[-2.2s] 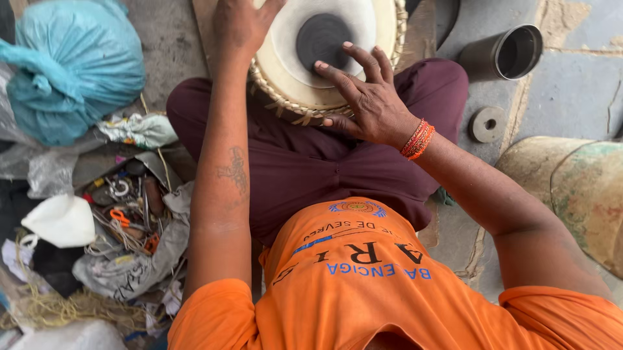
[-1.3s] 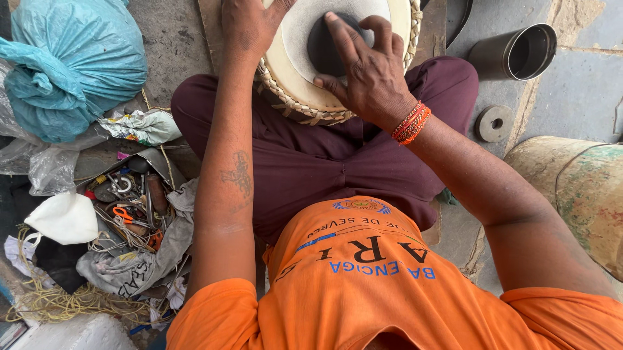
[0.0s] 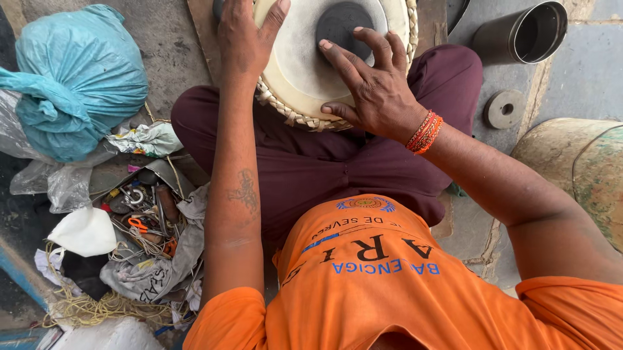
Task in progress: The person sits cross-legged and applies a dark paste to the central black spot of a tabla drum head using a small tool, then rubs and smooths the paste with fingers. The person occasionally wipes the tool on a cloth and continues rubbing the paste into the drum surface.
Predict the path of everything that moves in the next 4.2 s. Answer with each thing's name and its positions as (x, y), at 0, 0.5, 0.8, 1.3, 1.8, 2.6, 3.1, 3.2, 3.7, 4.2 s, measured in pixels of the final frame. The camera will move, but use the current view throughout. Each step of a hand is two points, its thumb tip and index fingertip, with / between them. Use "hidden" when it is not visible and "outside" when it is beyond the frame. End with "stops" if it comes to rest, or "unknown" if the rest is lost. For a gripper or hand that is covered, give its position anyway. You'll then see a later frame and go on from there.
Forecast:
tabla drum: (333, 44) (332, 46) (333, 44) (328, 40) (328, 33) (342, 47) stops
left hand: (285, 2)/outside (287, 8)/outside (285, 9)/outside (286, 5)/outside (277, 1)/outside outside outside outside outside outside
right hand: (322, 108)/(327, 42) (323, 86)/(338, 20) (332, 76)/(357, 9) (315, 93)/(331, 23) (337, 77)/(357, 16) (348, 90)/(354, 36) (324, 107)/(340, 40) (318, 106)/(328, 38) (331, 118)/(335, 50) (309, 86)/(318, 15)

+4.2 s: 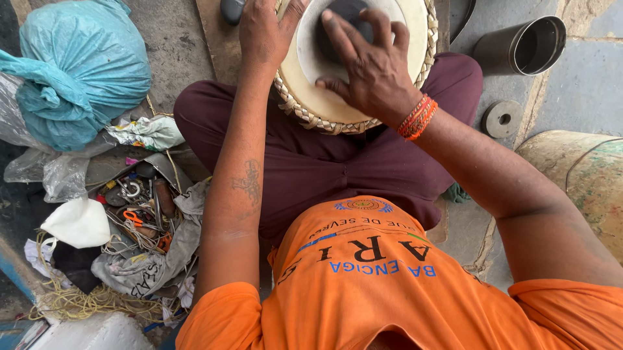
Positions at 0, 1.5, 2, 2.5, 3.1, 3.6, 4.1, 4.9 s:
tabla drum: (352, 47) (349, 36) (353, 41) (352, 41) (340, 35) (343, 40) (341, 44) (336, 44)
right hand: (317, 86)/(332, 16) (319, 114)/(317, 51) (315, 99)/(326, 33) (329, 99)/(348, 43) (369, 73)/(368, 25) (319, 111)/(329, 49) (336, 88)/(356, 24) (339, 111)/(358, 54)

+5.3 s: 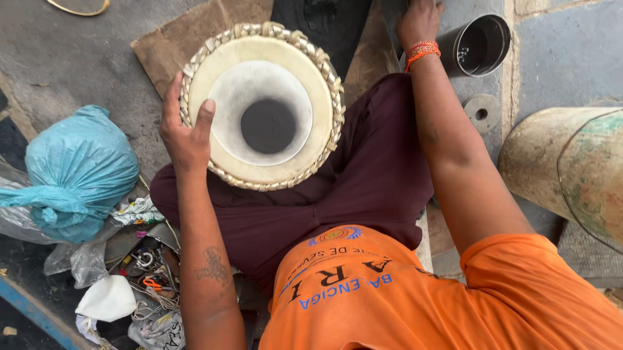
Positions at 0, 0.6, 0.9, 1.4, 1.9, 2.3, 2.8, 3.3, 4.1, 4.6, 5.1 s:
flat metal scraper blade: hidden outside (333, 54) (401, 118) (360, 141) (323, 127) (332, 156) (318, 138) (339, 119) (227, 106) (185, 107)
left hand: (214, 101)/(179, 74) (211, 90)/(189, 71) (344, 42)/(346, 44) (361, 63)/(369, 41) (350, 73)/(370, 46) (339, 60)/(357, 36) (347, 88)/(375, 73) (336, 81)/(359, 61) (351, 70)/(329, 74) (229, 117)/(211, 128) (192, 134)/(177, 142)
right hand: (409, 3)/outside (414, 5)/(422, 3) (361, 72)/(369, 72) (422, 70)/(419, 20) (431, 91)/(428, 35) (424, 92)/(422, 33) (414, 116)/(424, 37) (407, 95)/(408, 36) (371, 63)/(362, 67) outside unknown

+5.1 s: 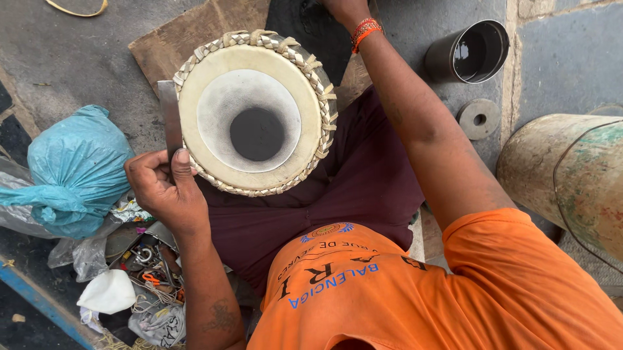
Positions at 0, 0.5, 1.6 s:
flat metal scraper blade: (172, 131) (154, 131) (144, 149)
left hand: (184, 152)/(171, 159) (170, 154)/(155, 161) (161, 171)/(146, 178)

